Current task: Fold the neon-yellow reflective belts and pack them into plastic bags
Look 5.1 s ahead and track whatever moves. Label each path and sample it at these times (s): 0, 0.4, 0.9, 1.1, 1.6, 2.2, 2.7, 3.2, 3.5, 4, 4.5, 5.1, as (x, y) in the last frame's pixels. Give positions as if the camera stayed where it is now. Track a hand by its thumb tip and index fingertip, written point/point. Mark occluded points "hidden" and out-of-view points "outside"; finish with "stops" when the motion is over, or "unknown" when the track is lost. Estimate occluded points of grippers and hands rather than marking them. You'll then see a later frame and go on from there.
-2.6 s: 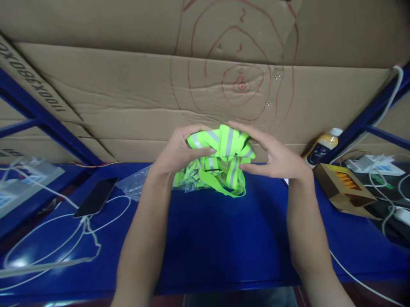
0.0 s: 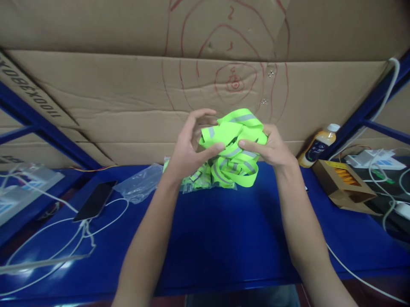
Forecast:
neon-yellow reflective belt: (234, 145) (222, 142) (205, 137) (213, 146) (231, 133) (220, 142) (233, 132) (239, 131) (249, 125) (256, 133) (245, 143) (228, 156)
clear plastic bag: (140, 183) (140, 183) (140, 183) (140, 183) (140, 183) (140, 183) (140, 183) (147, 178) (161, 137) (211, 146) (202, 146) (187, 158)
left hand: (226, 149)/(219, 120) (223, 135)/(231, 142) (214, 145)/(213, 129) (223, 163)/(219, 136) (181, 119)/(220, 115) (198, 127)/(207, 134) (178, 130)/(180, 137) (162, 174)/(142, 170) (167, 150)/(154, 134) (221, 166)/(206, 125) (219, 158)/(204, 129) (220, 162)/(207, 142)
right hand: (237, 148)/(236, 140) (230, 140)/(225, 120) (220, 148)/(219, 114) (219, 161)/(213, 130) (231, 146)/(234, 117) (208, 158)/(208, 131) (227, 133)/(232, 126) (231, 133)/(236, 126) (243, 125)/(247, 118) (246, 140)/(252, 119) (234, 150)/(240, 130) (221, 163)/(224, 147)

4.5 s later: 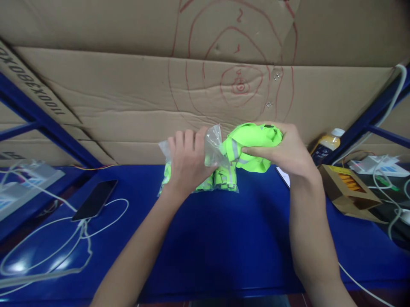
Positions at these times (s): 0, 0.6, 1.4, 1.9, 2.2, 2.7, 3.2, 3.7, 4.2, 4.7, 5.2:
neon-yellow reflective belt: (251, 145) (232, 158) (230, 148) (227, 155) (224, 154) (226, 160) (231, 160) (227, 164) (232, 161) (231, 156) (249, 146)
clear plastic bag: (208, 147) (191, 159) (188, 160) (194, 175) (190, 177) (191, 184) (201, 169) (191, 197) (200, 183) (198, 180) (197, 163)
left hand: (223, 159)/(208, 130) (224, 164)/(211, 143) (219, 159)/(209, 143) (219, 168)/(214, 146) (212, 162)/(210, 144) (220, 173)/(217, 156) (220, 185)/(218, 135) (219, 183)/(226, 165) (225, 180)/(227, 152) (226, 175)/(225, 159) (226, 165)/(211, 156)
right hand: (240, 152)/(246, 132) (225, 165)/(228, 149) (220, 153)/(226, 134) (219, 165)/(223, 146) (217, 170)/(212, 135) (221, 173)/(216, 153) (226, 171)/(220, 151) (222, 180)/(216, 158) (225, 178)/(218, 154) (226, 170)/(220, 145) (239, 166)/(238, 130)

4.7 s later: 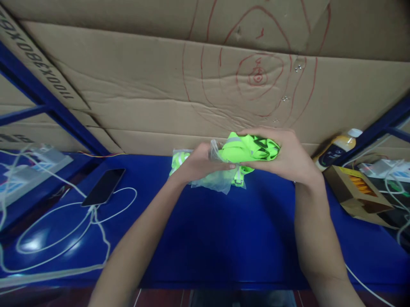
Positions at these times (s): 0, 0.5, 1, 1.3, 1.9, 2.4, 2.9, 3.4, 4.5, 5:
neon-yellow reflective belt: (248, 150) (271, 140) (271, 142) (285, 136) (270, 144) (279, 140) (263, 152) (253, 153) (245, 157) (243, 159)
clear plastic bag: (215, 173) (218, 156) (223, 157) (222, 152) (223, 161) (216, 160) (218, 154) (227, 156) (219, 156) (212, 154)
left hand: (240, 170)/(238, 154) (240, 160)/(224, 150) (239, 165)/(228, 151) (239, 162)/(226, 147) (244, 175)/(234, 152) (230, 180)/(235, 153) (241, 177)/(231, 134) (249, 178)/(240, 137) (232, 167)/(229, 145) (232, 173)/(230, 145)
right hand: (241, 164)/(236, 138) (257, 162)/(261, 123) (254, 157)/(259, 126) (269, 149)/(282, 117) (255, 160)/(260, 125) (265, 159)/(275, 119) (249, 176)/(249, 140) (243, 173)/(242, 144) (234, 162)/(232, 146) (232, 163)/(232, 149)

